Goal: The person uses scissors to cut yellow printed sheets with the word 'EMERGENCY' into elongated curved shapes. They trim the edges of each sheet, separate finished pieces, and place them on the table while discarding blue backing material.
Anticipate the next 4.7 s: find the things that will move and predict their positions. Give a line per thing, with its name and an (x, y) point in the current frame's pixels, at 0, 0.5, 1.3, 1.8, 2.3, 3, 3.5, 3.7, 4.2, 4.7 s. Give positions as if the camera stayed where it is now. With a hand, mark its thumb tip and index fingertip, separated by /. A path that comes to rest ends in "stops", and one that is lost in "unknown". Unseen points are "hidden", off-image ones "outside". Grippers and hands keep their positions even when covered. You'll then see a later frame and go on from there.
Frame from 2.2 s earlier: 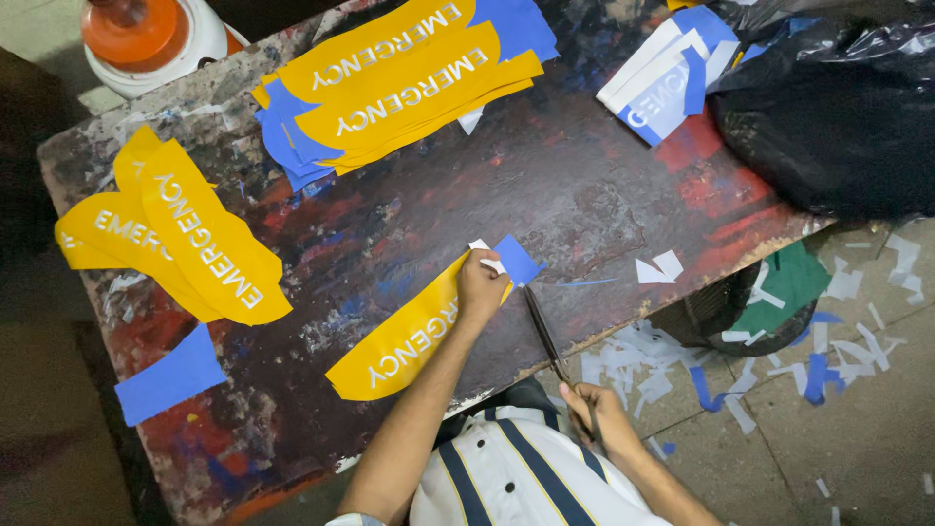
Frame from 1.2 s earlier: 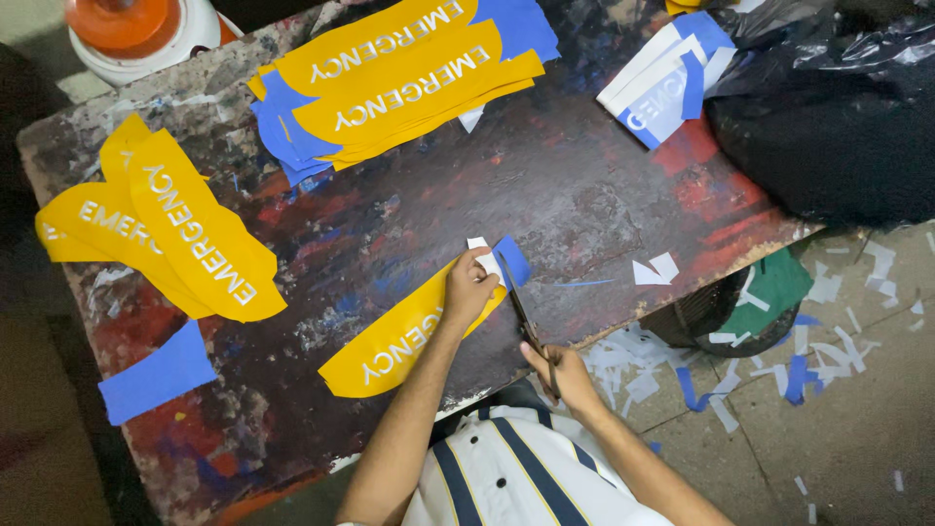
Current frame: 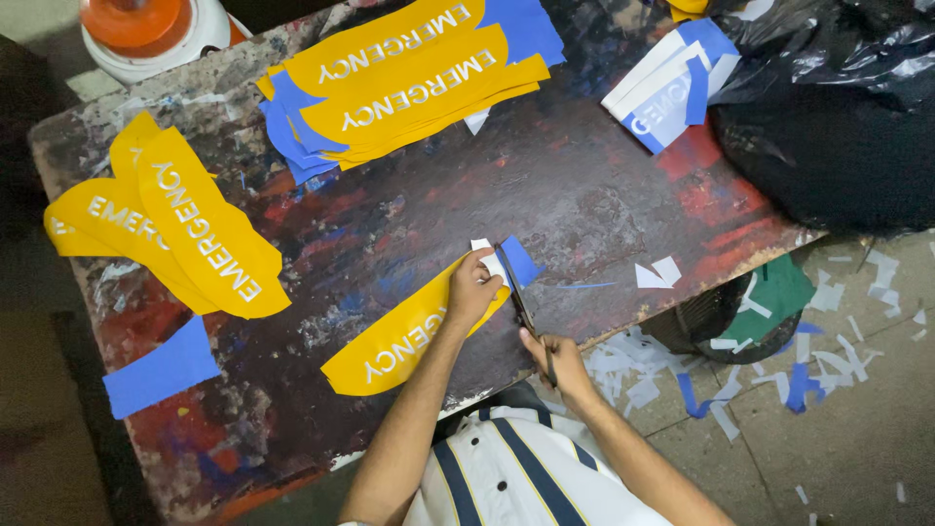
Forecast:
large metal scissors: (529, 326) (559, 331) (538, 341) (511, 342) (545, 332) (516, 353) (528, 346) (514, 353) (496, 360) (494, 358)
single yellow EMERGENCY piece: (415, 329) (418, 335) (440, 318) (465, 321) (459, 319) (460, 320) (458, 319) (455, 320) stops
left hand: (498, 278)/(493, 251) (488, 262)/(475, 244) (478, 261)/(476, 249) (451, 246)/(447, 232) (496, 295)/(465, 262) (455, 278)/(451, 261) (452, 289)/(451, 262) (445, 289)/(445, 262) stops
right hand: (524, 332)/(540, 362) (558, 340)/(564, 370) (537, 353)/(546, 384) (509, 352)/(520, 383) (547, 346)/(552, 378) (519, 364)/(529, 394) (530, 360)/(541, 391) (516, 367)/(531, 396) (487, 360)/(499, 389) (484, 357)/(498, 386)

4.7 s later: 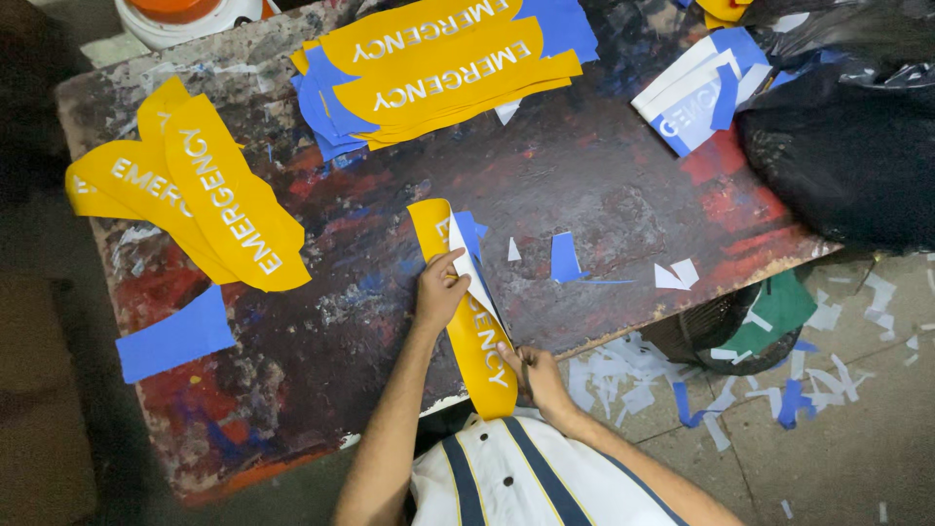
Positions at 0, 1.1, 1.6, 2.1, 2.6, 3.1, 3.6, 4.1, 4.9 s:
large metal scissors: (511, 348) (503, 325) (491, 298) (487, 288) (596, 258) (604, 238) (605, 241) (612, 230) (614, 216)
single yellow EMERGENCY piece: (469, 313) (468, 309) (467, 308) (466, 308) (469, 308) (467, 302) (255, 247) (203, 217) (203, 217)
double yellow EMERGENCY sheet with blue backing: (440, 53) (440, 53) (440, 53) (440, 53) (440, 53) (440, 53) (440, 53) (440, 53) (398, 119)
left hand: (466, 279)/(463, 252) (466, 280)/(462, 252) (466, 280)/(462, 252) (465, 277)/(461, 251) (455, 270)/(440, 243) (426, 235)/(406, 198) (158, 202)/(165, 184) (369, 98)/(351, 66) (343, 185)/(326, 180)
right hand: (502, 346)/(514, 376) (492, 323)/(500, 349) (484, 301)/(499, 332) (479, 292)/(491, 321) (585, 267)/(600, 292) (601, 280)/(611, 269) (603, 283)/(616, 269) (619, 268)/(627, 252) (427, 275)/(422, 224)

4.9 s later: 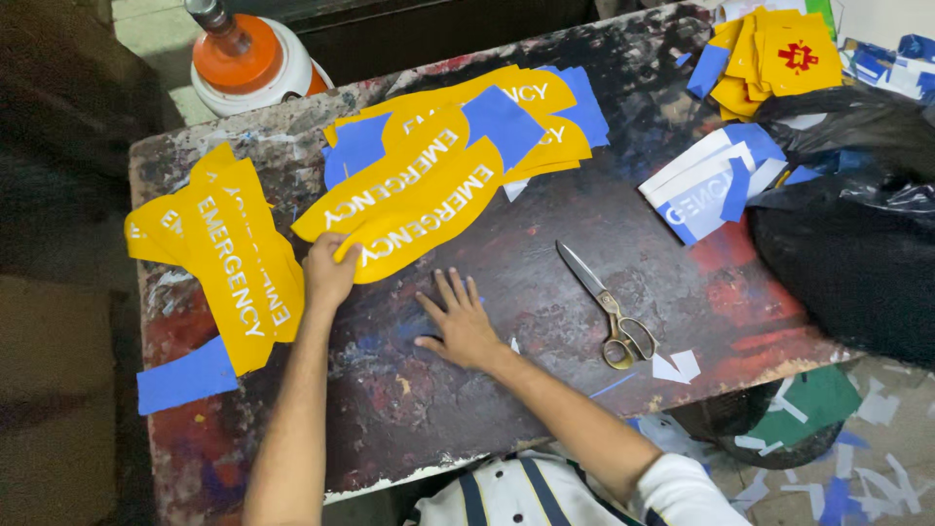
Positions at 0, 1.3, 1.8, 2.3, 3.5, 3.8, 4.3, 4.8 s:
large metal scissors: (609, 305) (609, 305) (608, 300) (502, 319) (497, 312) (498, 311) (495, 310) (522, 365)
double yellow EMERGENCY sheet with blue backing: (416, 190) (447, 317) (448, 317) (446, 321) (443, 315) stops
left hand: (358, 246)/(344, 240) (488, 396)/(461, 361) (479, 384)/(478, 355) (485, 372)/(465, 331) (465, 341)/(465, 315) (443, 336)/(444, 328) (454, 352)/(443, 325) (455, 353)/(452, 332)
right hand: (422, 341)/(423, 293) (645, 355)/(661, 337) (609, 332)/(623, 328) (493, 345)/(512, 347) (500, 339)/(507, 342) (499, 340)/(509, 342) (486, 339)/(505, 346) (530, 386)/(539, 404)

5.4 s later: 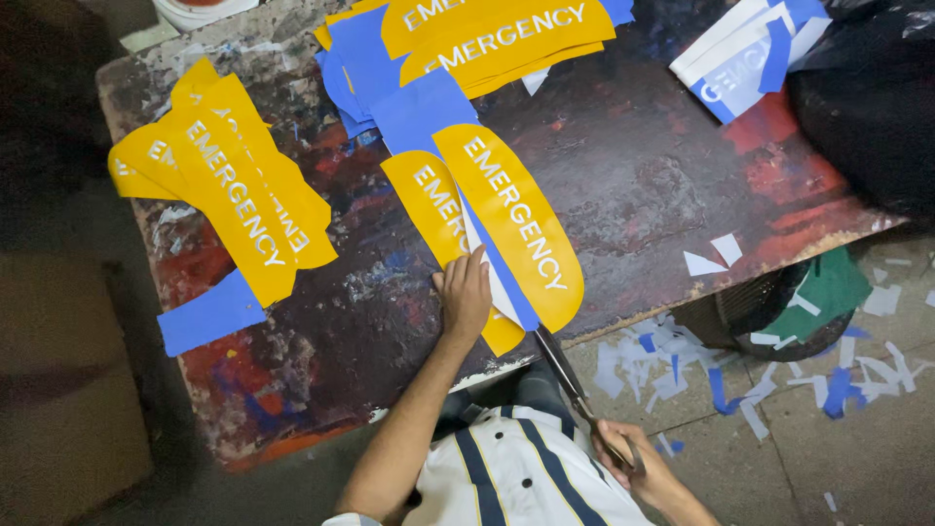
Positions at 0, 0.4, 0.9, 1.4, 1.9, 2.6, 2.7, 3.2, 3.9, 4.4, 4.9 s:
large metal scissors: (579, 403) (549, 381) (543, 375) (540, 376) (541, 372) (533, 344) (531, 341) (532, 345) (520, 326) (516, 317) (509, 309)
left hand: (487, 268)/(482, 247) (486, 269)/(480, 249) (484, 269)/(478, 248) (483, 269)/(477, 248) (483, 269)/(475, 247) (481, 268)/(474, 246) (479, 267)/(473, 246) (477, 267)/(469, 245) stops
right hand: (603, 424)/(603, 454) (558, 397)/(562, 426) (547, 394)/(559, 419) (539, 397)/(554, 421) (541, 393)/(556, 420) (541, 362)/(553, 390) (538, 357)/(550, 385) (531, 360)/(547, 384) (520, 337)/(537, 362) (519, 328)/(535, 357) (508, 320)/(530, 344)

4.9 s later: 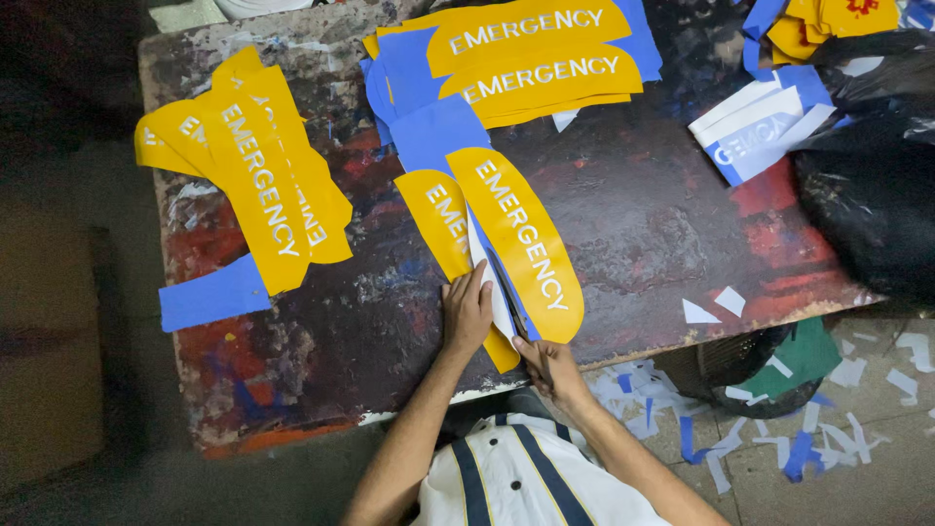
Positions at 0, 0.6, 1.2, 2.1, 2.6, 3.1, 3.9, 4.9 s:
large metal scissors: (520, 329) (526, 329) (514, 300) (509, 286) (506, 288) (536, 315) (577, 326) (561, 375)
double yellow EMERGENCY sheet with blue backing: (485, 237) (484, 239) (485, 238) (482, 237) (478, 235) (486, 243) (528, 295) (517, 299)
left hand: (490, 285)/(483, 262) (487, 284)/(481, 261) (487, 284)/(481, 261) (486, 285)/(480, 261) (485, 283)/(478, 258) (485, 284)/(476, 253) (545, 273)/(511, 238) (497, 282)/(496, 265)
right hand: (518, 339)/(536, 366) (529, 338)/(542, 368) (520, 313)/(532, 340) (513, 297)/(528, 325) (505, 298)/(525, 322) (546, 322)/(557, 349) (571, 346)/(578, 368) (580, 381)/(581, 419)

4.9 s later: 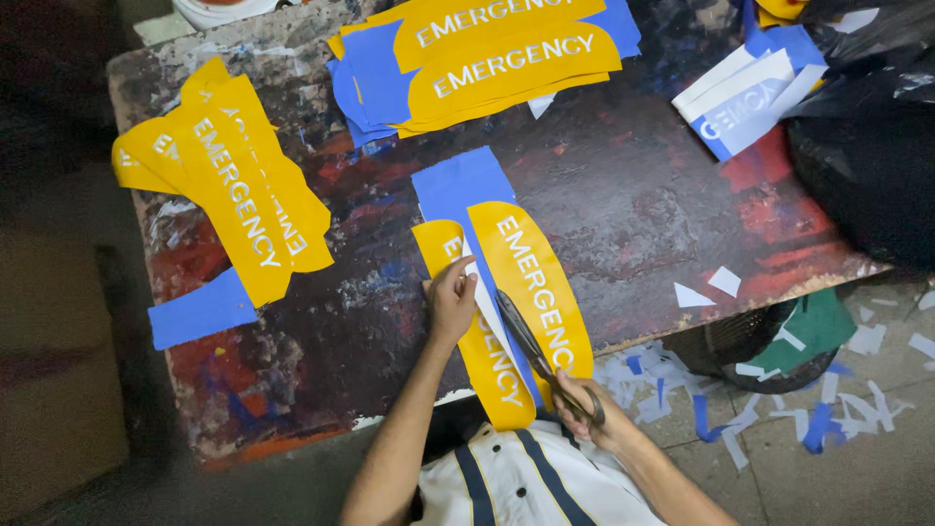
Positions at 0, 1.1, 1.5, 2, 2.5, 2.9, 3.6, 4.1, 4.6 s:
large metal scissors: (542, 367) (513, 332) (512, 334) (512, 336) (505, 322) (503, 321) (492, 303) (489, 299) (485, 296)
left hand: (474, 277)/(472, 259) (472, 278)/(454, 249) (470, 276)/(453, 249) stops
right hand: (561, 372)/(564, 409) (518, 346)/(530, 379) (515, 349)/(527, 380) (513, 350)/(527, 379) (510, 337)/(526, 368) (504, 337)/(523, 365) (495, 319)/(515, 347) (492, 312)/(510, 342) (486, 308)/(507, 333)

